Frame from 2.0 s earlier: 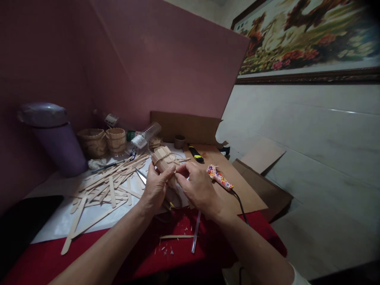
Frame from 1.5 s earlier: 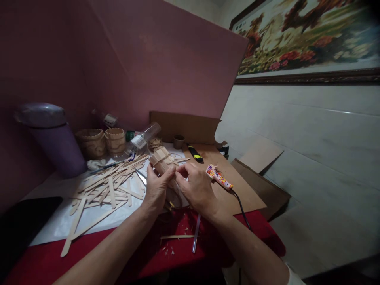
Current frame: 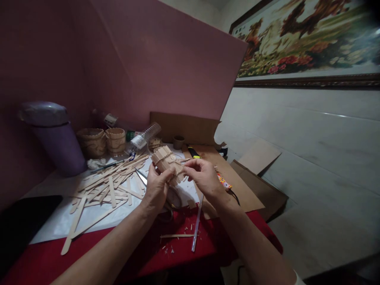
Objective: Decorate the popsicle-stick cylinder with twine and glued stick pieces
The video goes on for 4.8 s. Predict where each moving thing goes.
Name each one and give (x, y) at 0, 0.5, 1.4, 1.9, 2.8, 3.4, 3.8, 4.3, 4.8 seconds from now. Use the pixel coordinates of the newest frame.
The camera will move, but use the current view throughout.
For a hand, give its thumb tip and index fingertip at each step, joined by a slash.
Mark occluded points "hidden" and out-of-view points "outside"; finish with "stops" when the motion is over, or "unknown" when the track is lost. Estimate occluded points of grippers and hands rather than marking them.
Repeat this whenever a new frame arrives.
left hand: (176, 166)/(164, 158) (177, 167)/(166, 159) (178, 167)/(168, 159) (180, 168)/(169, 158) (181, 169)/(171, 158) (181, 169)/(173, 158) stops
right hand: (182, 168)/(183, 168) (184, 171)/(186, 168) (187, 170)/(185, 170) (185, 169)/(189, 163) (185, 166)/(191, 163) (182, 167)/(186, 164) stops

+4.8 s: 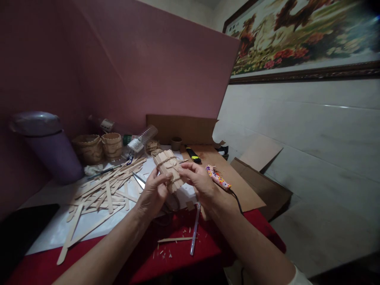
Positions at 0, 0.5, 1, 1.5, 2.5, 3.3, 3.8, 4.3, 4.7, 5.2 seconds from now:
floral hot glue gun: (216, 177) (216, 177) (216, 177) (216, 177) (216, 177) (211, 174) (223, 169) (203, 173) (201, 174) (200, 175)
right hand: (177, 169)/(180, 167) (176, 165)/(178, 166) (173, 177)/(173, 177) (174, 177)/(174, 179) (188, 172)/(183, 172) (215, 179)/(214, 172) (216, 178)/(210, 178) (196, 185)/(200, 195) (195, 185)/(203, 198) (195, 185)/(203, 201)

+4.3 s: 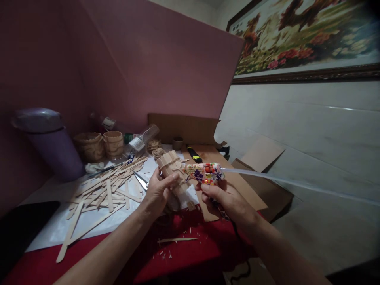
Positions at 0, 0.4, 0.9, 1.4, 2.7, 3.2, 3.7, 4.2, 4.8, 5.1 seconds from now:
right hand: (198, 185)/(202, 196) (196, 186)/(204, 199) (196, 185)/(205, 202) (197, 185)/(205, 203) (198, 185)/(208, 205) (198, 186)/(207, 204) (197, 186)/(208, 204) (197, 186)/(208, 205) (198, 186)/(210, 208) (198, 187)/(206, 205)

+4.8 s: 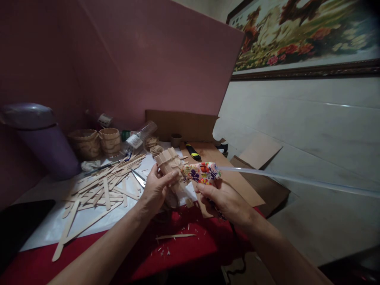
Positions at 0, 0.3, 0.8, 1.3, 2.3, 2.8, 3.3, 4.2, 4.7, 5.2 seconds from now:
floral hot glue gun: (202, 172) (203, 172) (202, 170) (203, 171) (216, 158) (208, 174) (218, 180) stops
left hand: (180, 170)/(170, 159) (180, 169)/(170, 159) (178, 169)/(169, 161) (178, 168)/(169, 159) (174, 167)/(167, 160) (170, 164)/(163, 158) (177, 170)/(168, 159) (179, 172)/(167, 161) (176, 170)/(167, 161) (180, 174)/(171, 161)
right hand: (196, 183)/(207, 205) (196, 184)/(204, 202) (197, 182)/(197, 193) (195, 183)/(199, 197) (211, 163)/(211, 172) (211, 174)/(210, 173) (181, 174)/(180, 178) (177, 175)/(181, 178) (186, 177)/(179, 176) (186, 178)/(181, 178)

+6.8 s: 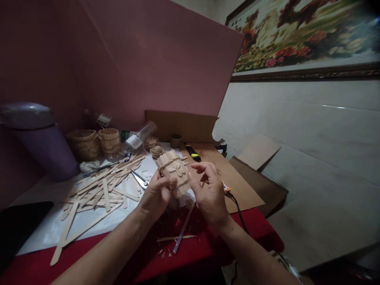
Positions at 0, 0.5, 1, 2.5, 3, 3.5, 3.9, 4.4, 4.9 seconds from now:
popsicle-stick cylinder wrapped with twine: (174, 172) (174, 171) (173, 170) (173, 162) (174, 166) (170, 164) (169, 165) (171, 162) (172, 156)
left hand: (178, 178)/(174, 161) (180, 178)/(174, 160) (180, 179)/(172, 160) (163, 163)/(162, 154) (167, 163)/(158, 158) (166, 162)/(157, 157) (170, 164)/(156, 157) (165, 160)/(155, 156) (168, 161)/(165, 152)
right hand: (192, 173)/(191, 168) (182, 175)/(188, 167) (180, 173)/(187, 165) (176, 175)/(183, 155) (182, 174)/(186, 153) (182, 168)/(179, 169) (179, 168)/(178, 171) (189, 161)/(192, 150) (172, 167)/(182, 148)

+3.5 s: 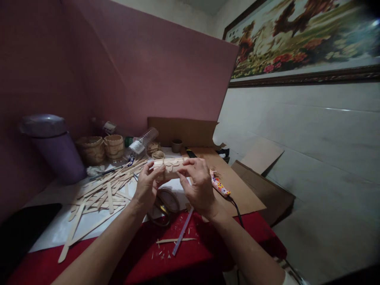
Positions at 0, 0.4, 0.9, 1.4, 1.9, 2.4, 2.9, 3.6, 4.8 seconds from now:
popsicle-stick cylinder wrapped with twine: (170, 168) (169, 169) (171, 166) (171, 160) (123, 152) (111, 155) (116, 157) (122, 158) (159, 166)
left hand: (166, 166)/(158, 161) (169, 168)/(157, 161) (165, 164)/(156, 161) (167, 165)/(166, 157) (127, 147)/(127, 146) (112, 149)/(114, 147) (118, 150)/(118, 150) (124, 152)/(125, 152) (161, 162)/(163, 162)
right hand: (181, 172)/(179, 173) (179, 172)/(177, 174) (187, 165)/(191, 154) (172, 170)/(181, 153) (181, 186)/(180, 190) (169, 208)/(166, 212) (168, 194)/(167, 195) (173, 203)/(174, 210) (179, 188)/(178, 187)

